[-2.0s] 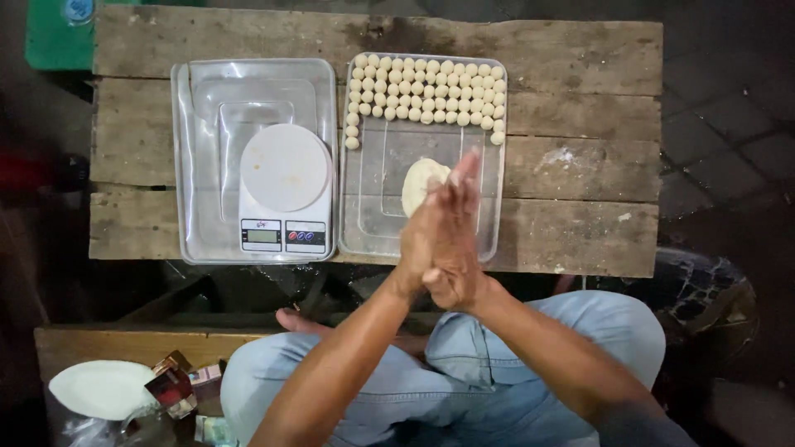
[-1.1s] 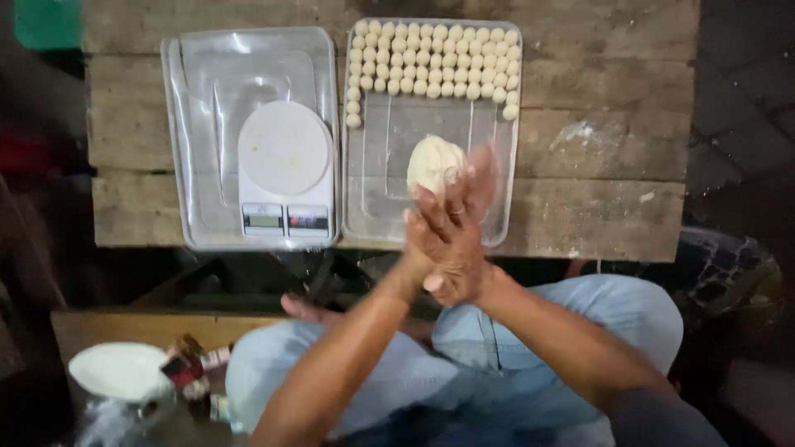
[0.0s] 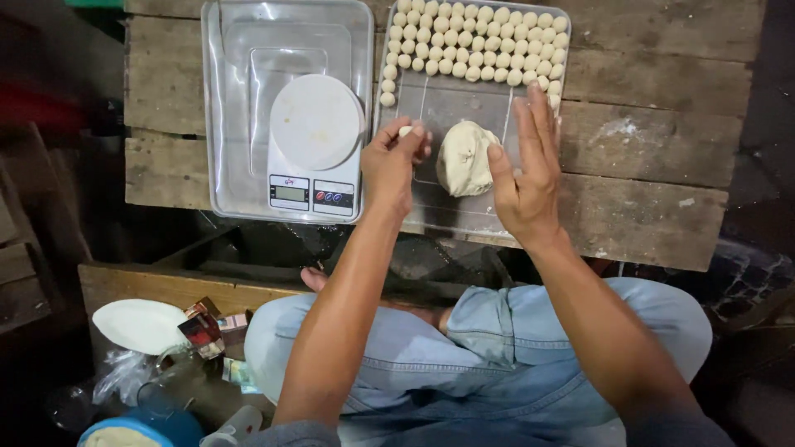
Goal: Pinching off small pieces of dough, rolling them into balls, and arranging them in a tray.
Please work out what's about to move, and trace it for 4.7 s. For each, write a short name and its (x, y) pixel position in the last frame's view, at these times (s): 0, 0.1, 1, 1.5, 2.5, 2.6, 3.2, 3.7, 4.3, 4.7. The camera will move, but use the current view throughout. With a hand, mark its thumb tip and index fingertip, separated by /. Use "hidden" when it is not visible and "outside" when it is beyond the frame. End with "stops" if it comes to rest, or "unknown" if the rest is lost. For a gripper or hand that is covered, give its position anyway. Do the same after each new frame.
large lump of dough: (467, 158) (467, 158) (467, 158) (473, 153) (471, 143) (472, 143) (482, 140) stops
small dough ball: (405, 132) (402, 128) (389, 110) stops
small dough ball: hidden hidden hidden hidden (493, 166) (499, 160) (402, 135) (329, 116) (408, 131) (482, 145)
left hand: (420, 130)/(406, 122) (413, 129)/(396, 122) (411, 140)/(399, 115) (438, 141)/(434, 117) (469, 172)/(482, 126) (470, 177)/(484, 127) (455, 135)/(453, 127) (323, 126)/(320, 116) (460, 154)/(455, 143) (484, 157)/(479, 128)
right hand: (491, 147)/(514, 98) (488, 145)/(510, 103) (506, 149)/(511, 113) (482, 170)/(494, 142) (490, 170)/(498, 153) (501, 158)/(511, 142) (527, 138)/(512, 118) (515, 138)/(508, 130) (461, 172)/(474, 138) (489, 159)/(493, 144)

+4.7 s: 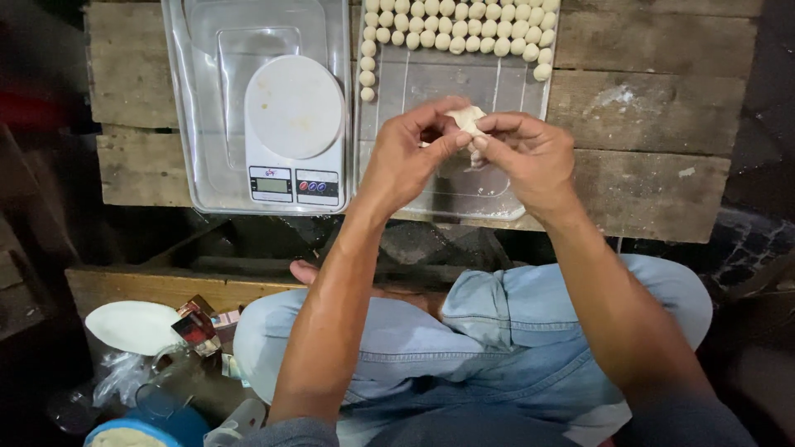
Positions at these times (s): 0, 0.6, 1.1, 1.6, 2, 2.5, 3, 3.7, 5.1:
small dough ball: (470, 127) (481, 131) (482, 130) (479, 128) (487, 137) (478, 130) hidden hidden (401, 124)
left hand: (471, 141)/(465, 109) (469, 129)/(467, 126) (480, 136)/(479, 118) (476, 132)/(471, 113) (485, 128)/(488, 136) (476, 130)/(475, 115) (497, 156)/(506, 148) (504, 191)/(485, 144) (412, 132)/(406, 117)
right hand: (478, 142)/(482, 125) (483, 140)/(489, 119) (485, 134)/(495, 130) (484, 140)/(493, 119) (482, 140)/(492, 120) (481, 142)/(491, 123) (486, 157)/(490, 95) (505, 169)/(514, 86) (540, 103)/(570, 49)

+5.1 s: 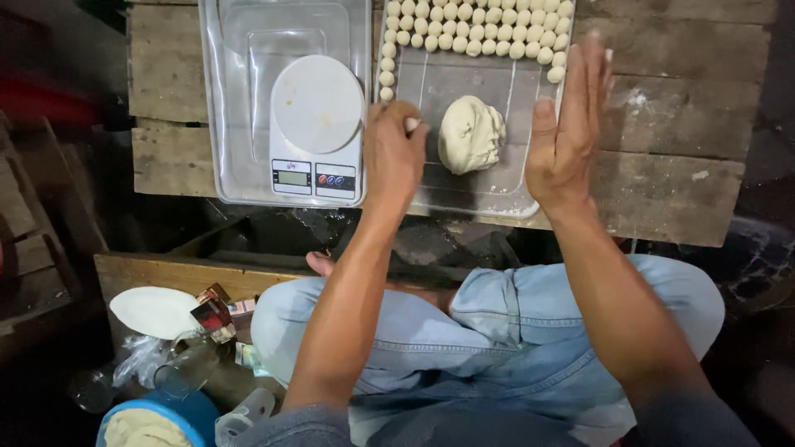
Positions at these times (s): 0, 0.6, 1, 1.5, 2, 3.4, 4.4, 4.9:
large lump of dough: (471, 134) (471, 134) (453, 143) (438, 120) (414, 181) (462, 100) (428, 141) (423, 99)
small dough ball: (411, 124) (385, 103) (364, 97) stops
left hand: (422, 129)/(417, 115) (394, 131)/(398, 116) (454, 207)/(426, 163) (456, 217)/(427, 188) (461, 213)/(443, 184) (439, 212)/(431, 180) (430, 193)/(419, 165) (441, 201)/(427, 168)
right hand: (546, 99)/(575, 47) (521, 110)/(530, 73) (450, 158)/(445, 123) (454, 75)/(469, 73) (423, 196)/(427, 156) (499, 53)/(507, 38) (421, 170)/(412, 130) (386, 67)/(407, 54)

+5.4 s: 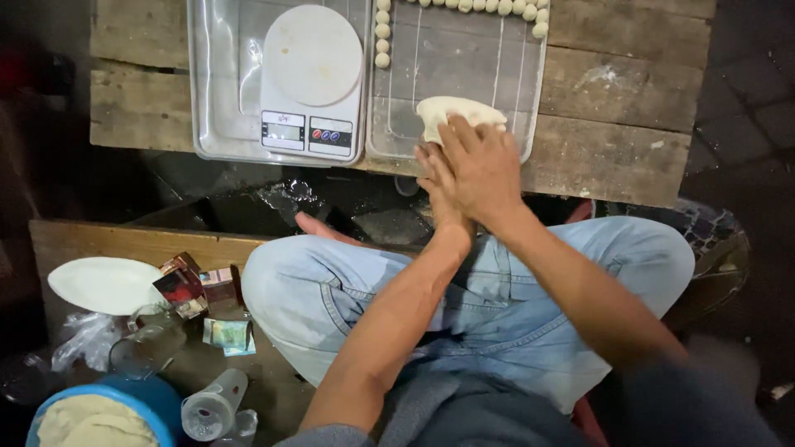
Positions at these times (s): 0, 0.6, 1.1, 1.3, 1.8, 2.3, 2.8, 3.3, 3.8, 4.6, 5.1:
large lump of dough: (460, 118) (449, 86) (460, 99) (468, 88) (465, 66) (461, 61) (459, 73) (443, 84) (444, 93) (437, 61) (478, 104)
left hand: (447, 178)/(438, 146) (454, 176)/(444, 145) (467, 160)/(459, 134) (495, 134)/(496, 91) (512, 74)/(486, 44) (474, 50)/(457, 35) (486, 74)/(454, 58) (481, 91)/(440, 72) (475, 111)/(439, 49) (449, 59)/(429, 39) (489, 96)/(466, 82)
right hand: (428, 157)/(438, 117) (416, 56)/(432, 46) (496, 122)/(528, 89) (494, 124)/(530, 92) (488, 129)/(523, 94) (485, 128)/(520, 96) (487, 125)/(521, 93) (486, 126)/(520, 93) (492, 131)/(526, 100) (492, 125)/(524, 96) (482, 106)/(488, 97)

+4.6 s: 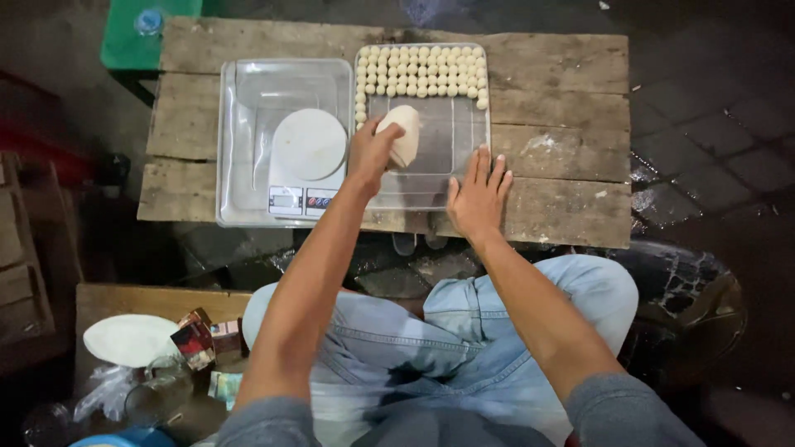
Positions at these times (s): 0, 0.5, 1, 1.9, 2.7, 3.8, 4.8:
large lump of dough: (399, 134) (431, 155) (431, 137) (423, 138) (423, 107) stops
small piece of dough: hidden hidden hidden (452, 154) (431, 138) (414, 154) (437, 151)
left hand: (406, 131)/(392, 119) (437, 155)/(424, 148) (437, 155)/(404, 140) (437, 186)/(441, 145) (437, 143)/(431, 133) (413, 159)/(411, 157) (433, 150)/(427, 145)
right hand: (451, 179)/(475, 155) (440, 165)/(446, 158) (451, 146)/(473, 142) (450, 158)/(452, 148) (470, 138)/(454, 133) (423, 165)/(428, 141) (439, 163)/(445, 150)

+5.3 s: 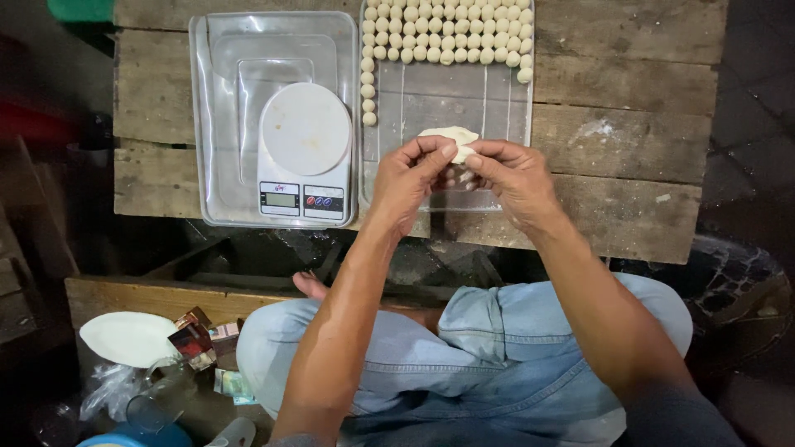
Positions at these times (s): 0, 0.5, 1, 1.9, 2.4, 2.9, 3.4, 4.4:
left hand: (452, 149)/(451, 146) (469, 169)/(467, 162) (476, 192)/(491, 192) (485, 185)/(488, 175) (443, 158)/(481, 132) (476, 197)/(486, 182) (460, 158)/(497, 135) (484, 186)/(501, 176)
right hand: (471, 160)/(471, 149) (472, 155)/(474, 124) (470, 184)/(490, 108) (465, 205)/(481, 134) (425, 242)/(429, 169) (454, 207)/(468, 129) (440, 234)/(440, 166) (491, 161)/(512, 100)

